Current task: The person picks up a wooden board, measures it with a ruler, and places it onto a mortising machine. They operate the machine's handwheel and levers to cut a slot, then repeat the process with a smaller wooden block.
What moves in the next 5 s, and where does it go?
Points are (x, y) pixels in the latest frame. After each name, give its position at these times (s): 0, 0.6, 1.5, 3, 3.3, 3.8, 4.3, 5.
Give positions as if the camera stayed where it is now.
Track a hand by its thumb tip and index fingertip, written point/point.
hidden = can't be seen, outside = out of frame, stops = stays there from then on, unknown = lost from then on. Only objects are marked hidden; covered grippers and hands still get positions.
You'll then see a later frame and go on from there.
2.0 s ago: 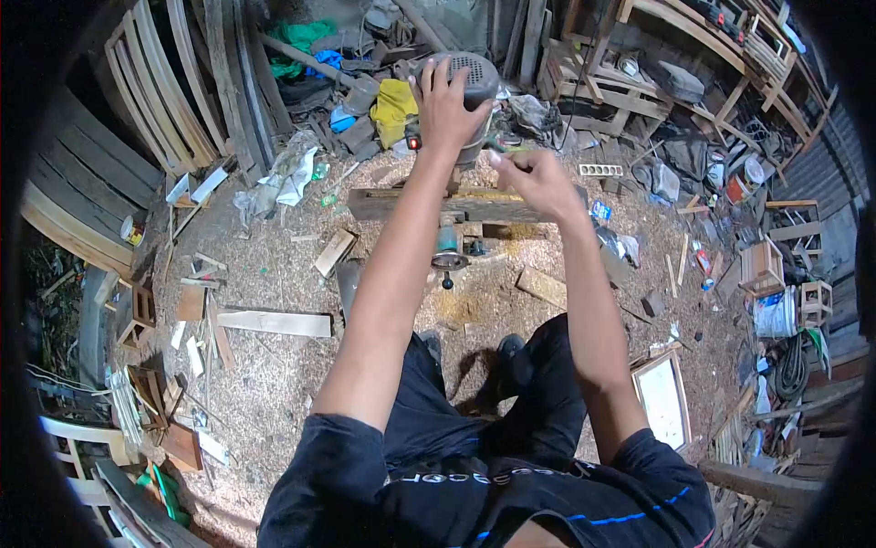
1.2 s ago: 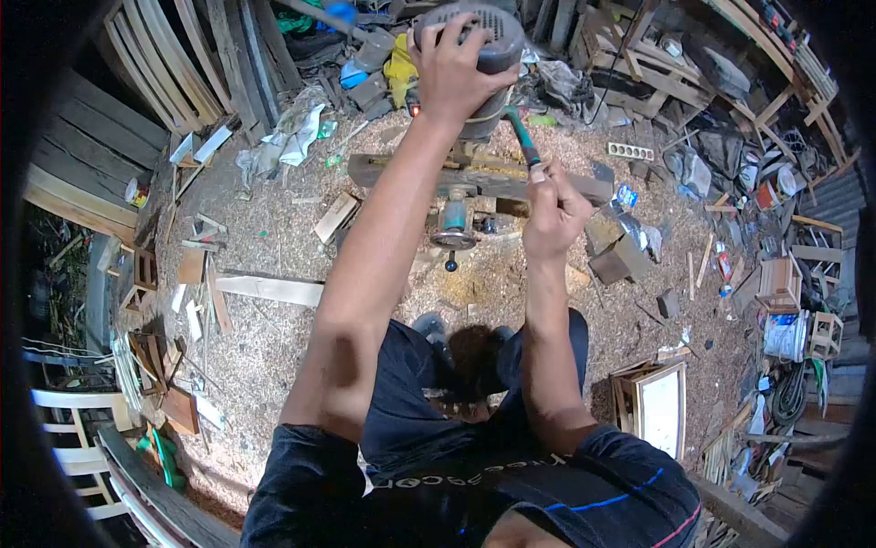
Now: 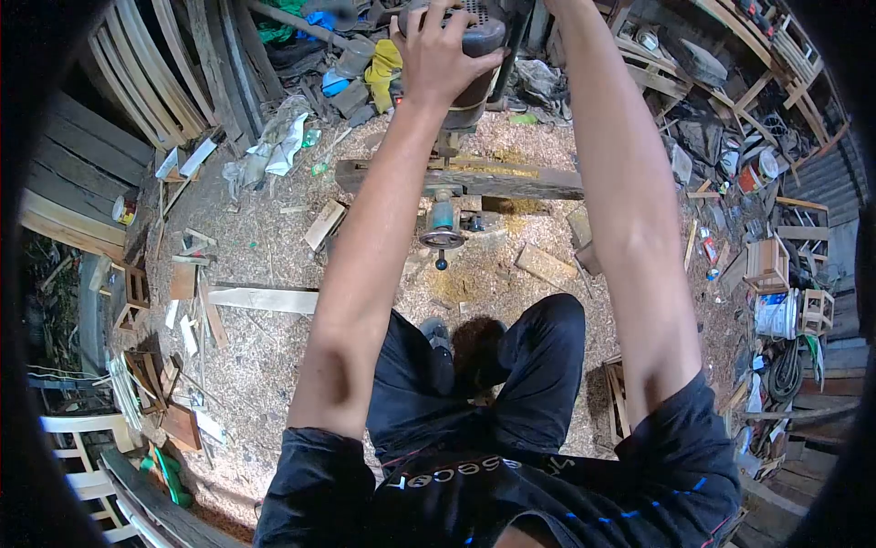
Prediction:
teal lever with black grip: (515, 41) (536, 119) (492, 121) (505, 66) (505, 66) (505, 66) (505, 66) (519, 33)
grey mortiser motor head: (458, 48) (459, 59) (472, 65) (456, 57) stops
left hand: (498, 51)/(477, 23) (497, 69)/(473, 41) (491, 72)/(468, 52) (422, 202)/(405, 179) (421, 259)/(418, 228) (430, 263)/(421, 230) (415, 72)/(409, 61) (488, 6)/outside
right hand: outside (524, 74)/(535, 134) (520, 203)/(522, 216) (468, 214)/(489, 186) (433, 266)/(461, 228) (451, 262)/(463, 225) (527, 81)/(547, 70) outside

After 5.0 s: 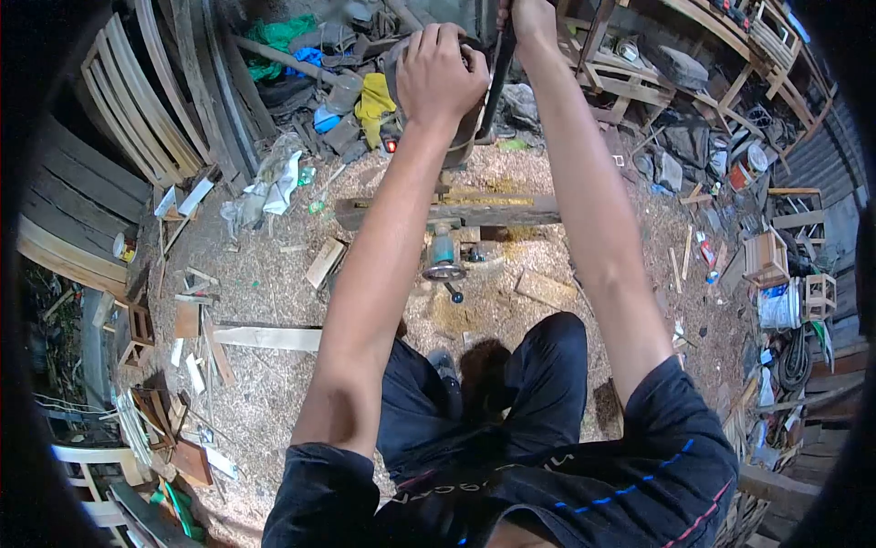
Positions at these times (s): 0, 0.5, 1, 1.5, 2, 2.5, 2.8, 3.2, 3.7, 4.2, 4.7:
teal lever with black grip: (501, 66) (504, 152) (490, 167) (507, 104) (489, 82) hidden hidden hidden hidden hidden (492, 54)
crank handle with black ball knob: (456, 296) (456, 296) (456, 296) (456, 296) (456, 296) (456, 296) (448, 297) (445, 298) (430, 297) stops
grey mortiser motor head: (445, 93) (444, 103) (454, 107) (444, 93) (444, 86) (442, 131) stops
left hand: (469, 46)/(459, 33) (464, 76)/(460, 69) (460, 80)/(464, 67) (459, 68)/(463, 54) (455, 53)/(459, 33) (429, 285)/(419, 266) (429, 286)/(420, 266) (425, 278)/(418, 268) (417, 274)/(419, 275) (419, 263)/(418, 254) (390, 142)/(379, 139)
right hand: outside (531, 148)/(516, 170) (511, 228)/(509, 233) (532, 84)/(518, 77) (494, 34)/(501, 24) (465, 299)/(470, 295) (442, 298)/(454, 302) (438, 298)/(446, 299) (425, 303)/(429, 293) (451, 264)/(457, 255) (454, 196)/(458, 189)

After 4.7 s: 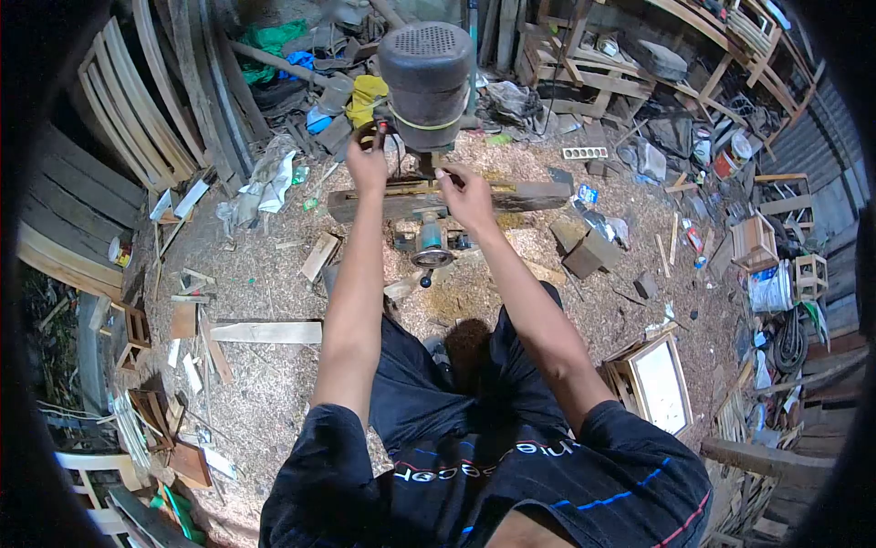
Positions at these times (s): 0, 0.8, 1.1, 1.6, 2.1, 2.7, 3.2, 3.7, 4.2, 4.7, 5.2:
left hand: (383, 129)/(373, 127) (414, 249)/(408, 256) (421, 244)/(418, 240) (417, 247)/(419, 238) (438, 234)/(432, 242) (421, 241)/(424, 250) (423, 238)/(422, 248) (410, 238)/(419, 247) (423, 238)/(420, 246) (417, 238)/(418, 245) (409, 239)/(417, 246)
right hand: (442, 174)/(446, 170) (443, 247)/(454, 247) (444, 246)/(438, 255) (448, 250)/(437, 261) (461, 235)/(447, 244) (449, 234)/(444, 251) (434, 241)/(436, 249) (431, 241)/(437, 247) (451, 246)/(444, 257) (439, 242)/(445, 248) (434, 241)/(447, 246)

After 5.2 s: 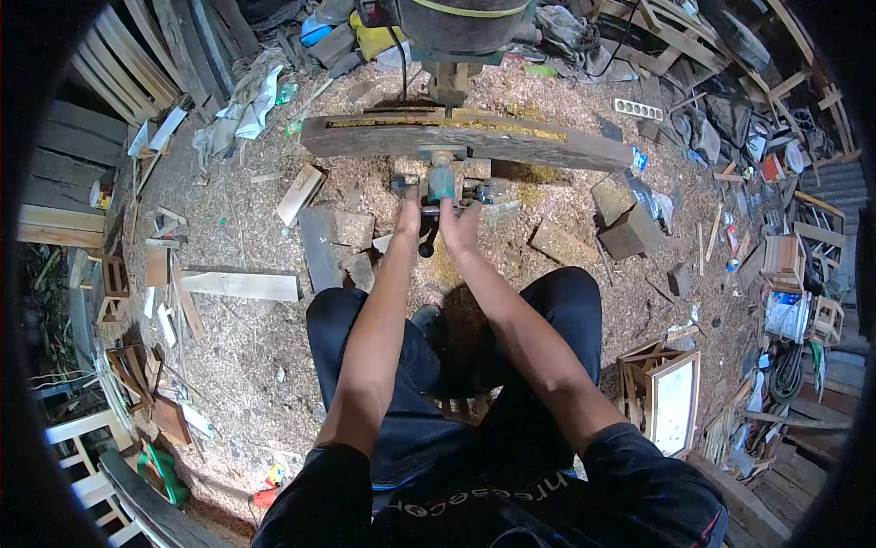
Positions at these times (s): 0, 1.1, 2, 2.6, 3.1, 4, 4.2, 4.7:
left hand: (410, 186)/(421, 193) (397, 189)/(414, 207) (396, 199)/(413, 205) (397, 196)/(409, 201) (409, 197)/(422, 209) (420, 205)/(422, 210) (415, 198)/(415, 203) (412, 187)/(413, 192)
right hand: (445, 195)/(463, 202) (469, 208)/(474, 220) (474, 201)/(487, 209) (467, 210)/(483, 217) (469, 205)/(485, 216) (471, 207)/(480, 217) (457, 201)/(470, 205) (477, 194)/(497, 186)

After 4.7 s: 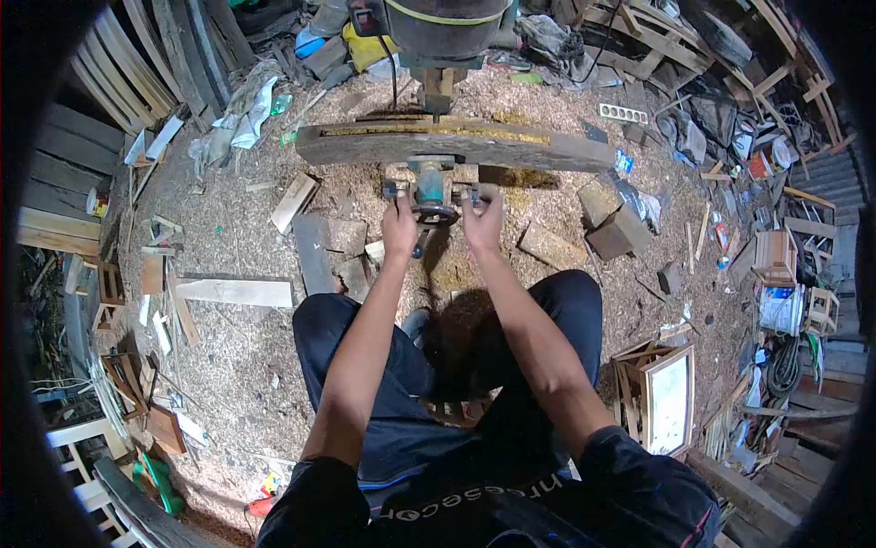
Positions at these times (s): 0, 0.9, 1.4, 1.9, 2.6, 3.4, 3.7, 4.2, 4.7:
long slotted wooden board: (457, 142) (489, 146) (514, 146) (511, 147) (464, 226) (611, 338) (614, 312) (592, 256) (628, 266)
left hand: (402, 189)/(403, 195) (430, 151)/(417, 122) (413, 157)/(368, 121) (381, 161)/(341, 126) (257, 229)/(247, 197) (763, 305)/(714, 187) (646, 273)/(660, 186) (545, 237)/(544, 185) (555, 248)/(546, 237)
right hand: (464, 196)/(484, 188) (534, 159)/(537, 131) (554, 159)/(558, 133) (565, 166)/(570, 138) (571, 273)/(593, 228) (613, 312)/(743, 268) (631, 323)/(731, 222) (633, 283)/(672, 195) (646, 259)/(686, 226)

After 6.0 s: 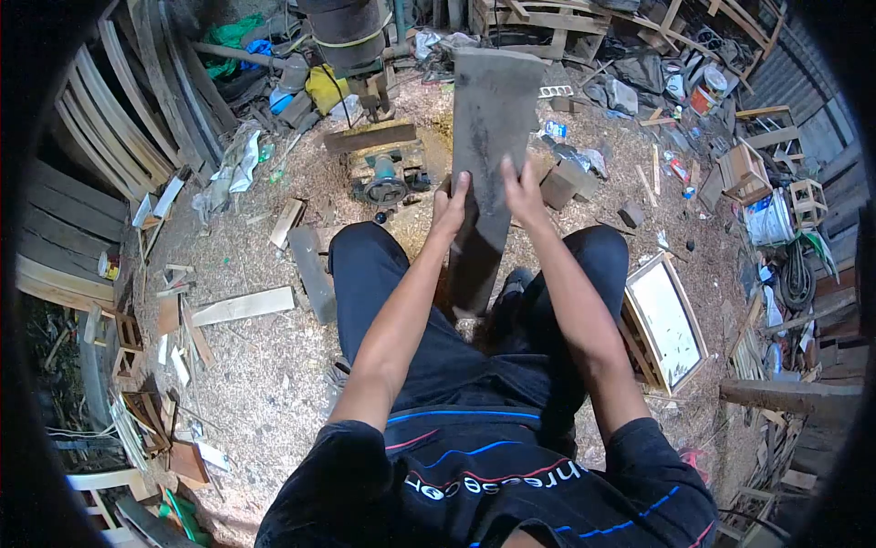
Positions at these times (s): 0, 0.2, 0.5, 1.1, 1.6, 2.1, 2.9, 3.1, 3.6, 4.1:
long slotted wooden board: (485, 178) (478, 181) (480, 185) (466, 189) (463, 180) stops
small reddish-brown wooden block: (564, 184) (564, 184) (564, 184) (564, 184) (564, 184) (564, 184) (576, 198) (585, 191) (591, 188) (593, 180)
left hand: (465, 172)/(465, 172) (456, 168)/(458, 173) (464, 199)/(449, 205) (454, 171)/(448, 183) (454, 211)/(451, 215) (499, 198)/(496, 195) (562, 178)/(560, 180) (529, 181)/(525, 184) (542, 162)/(538, 171) (531, 166)/(517, 146)
right hand: (506, 161)/(513, 147) (484, 208)/(491, 197) (493, 195)/(493, 194) (478, 185)/(481, 186) (476, 198)/(485, 205) (533, 196)/(534, 199) (604, 202)/(606, 212) (599, 181)/(605, 183) (572, 174)/(574, 171) (562, 155)/(569, 154)

